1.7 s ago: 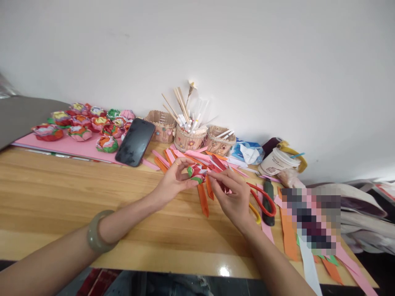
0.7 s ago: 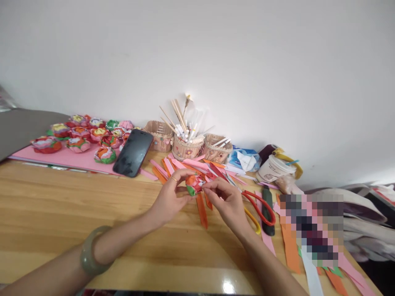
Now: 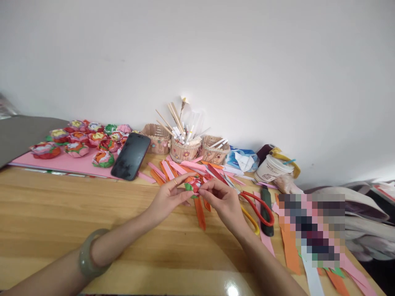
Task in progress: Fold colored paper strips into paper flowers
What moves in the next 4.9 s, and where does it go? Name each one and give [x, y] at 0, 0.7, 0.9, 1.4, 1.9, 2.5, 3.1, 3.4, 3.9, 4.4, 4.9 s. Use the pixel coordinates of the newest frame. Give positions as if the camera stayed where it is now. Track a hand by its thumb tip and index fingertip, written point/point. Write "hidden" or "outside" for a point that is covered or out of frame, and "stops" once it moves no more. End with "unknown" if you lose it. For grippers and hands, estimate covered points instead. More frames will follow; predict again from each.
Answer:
left hand: [194, 192]/[195, 173] [193, 191]/[192, 175] [194, 194]/[193, 175] [195, 193]/[195, 177] [195, 195]/[194, 177] [196, 197]/[196, 179] [195, 198]/[196, 180] [196, 201]/[196, 183] [196, 198]/[195, 181] [195, 192]/[196, 177] [193, 190]/[191, 177]
right hand: [199, 188]/[199, 192] [199, 190]/[195, 191] [197, 192]/[193, 192] [203, 190]/[197, 193] [203, 189]/[196, 195] [198, 192]/[199, 199] [198, 193]/[199, 199] [197, 196]/[199, 200] [198, 194]/[199, 199] [199, 189]/[197, 193] [200, 188]/[198, 190]

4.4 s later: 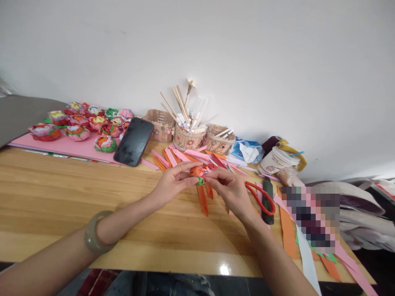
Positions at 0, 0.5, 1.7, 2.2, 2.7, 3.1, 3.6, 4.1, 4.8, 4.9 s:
left hand: [201, 180]/[202, 166] [199, 178]/[197, 166] [199, 184]/[199, 169] [199, 180]/[198, 163] [197, 180]/[200, 161] [197, 176]/[199, 162] stops

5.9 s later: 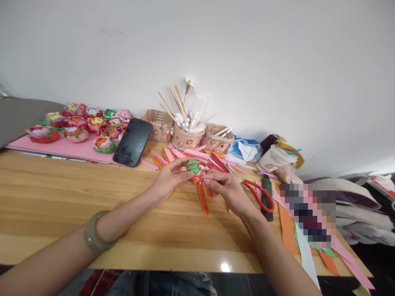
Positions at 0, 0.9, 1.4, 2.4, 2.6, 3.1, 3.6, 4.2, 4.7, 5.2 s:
right hand: [203, 180]/[200, 188] [197, 184]/[200, 189] [199, 182]/[199, 186] [201, 179]/[198, 185] [200, 181]/[200, 186] [197, 183]/[198, 186] [206, 175]/[203, 176] stops

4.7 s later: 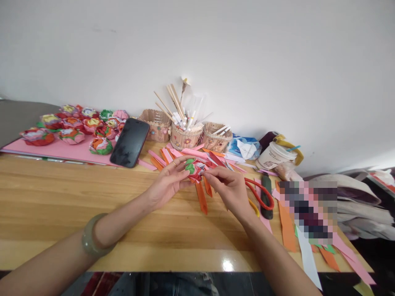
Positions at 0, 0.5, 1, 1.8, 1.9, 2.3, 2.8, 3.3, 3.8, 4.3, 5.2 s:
left hand: [190, 171]/[191, 158] [191, 172]/[192, 159] [193, 174]/[194, 158] [198, 183]/[202, 157] [198, 182]/[202, 158] [196, 180]/[200, 159] [196, 180]/[201, 160] [196, 178]/[200, 161] [196, 185]/[201, 161] stops
right hand: [206, 174]/[200, 176] [203, 174]/[200, 176] [204, 176]/[201, 177] [202, 180]/[198, 185] [203, 180]/[199, 184] [206, 177]/[200, 180] [203, 179]/[201, 184] [203, 176]/[200, 183] [203, 181]/[202, 185] [205, 178]/[199, 180] [201, 180]/[200, 184]

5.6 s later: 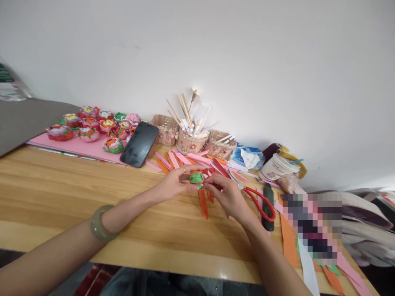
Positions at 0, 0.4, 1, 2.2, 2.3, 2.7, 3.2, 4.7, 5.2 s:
left hand: [200, 190]/[204, 171] [200, 192]/[205, 172] [198, 186]/[202, 166] [198, 190]/[203, 170] [198, 191]/[203, 170] [196, 191]/[202, 170] [197, 194]/[204, 172] [197, 182]/[200, 169] [194, 178]/[195, 162]
right hand: [204, 184]/[201, 190] [204, 186]/[204, 191] [206, 184]/[199, 187] [203, 187]/[200, 190] [201, 189]/[201, 193] [199, 188]/[198, 191] [199, 190]/[200, 193] [204, 183]/[200, 185] [209, 182]/[199, 175]

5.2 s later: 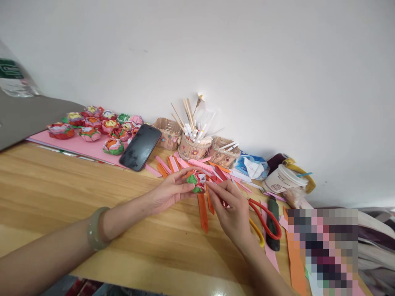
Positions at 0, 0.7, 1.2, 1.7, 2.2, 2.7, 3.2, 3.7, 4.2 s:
multicolored folded paper flower: [197, 183] [199, 184] [199, 184] [199, 187] [199, 189] stops
left hand: [195, 186]/[197, 169] [199, 190]/[202, 166] [200, 191]/[203, 168] [201, 192]/[204, 171] [203, 195]/[206, 173] stops
right hand: [212, 192]/[201, 183] [213, 187]/[205, 186] [209, 189]/[204, 187] [207, 193]/[204, 193] [208, 192]/[204, 198] [209, 193]/[203, 194] [207, 189]/[208, 204] [205, 193]/[205, 202] [204, 192]/[205, 200]

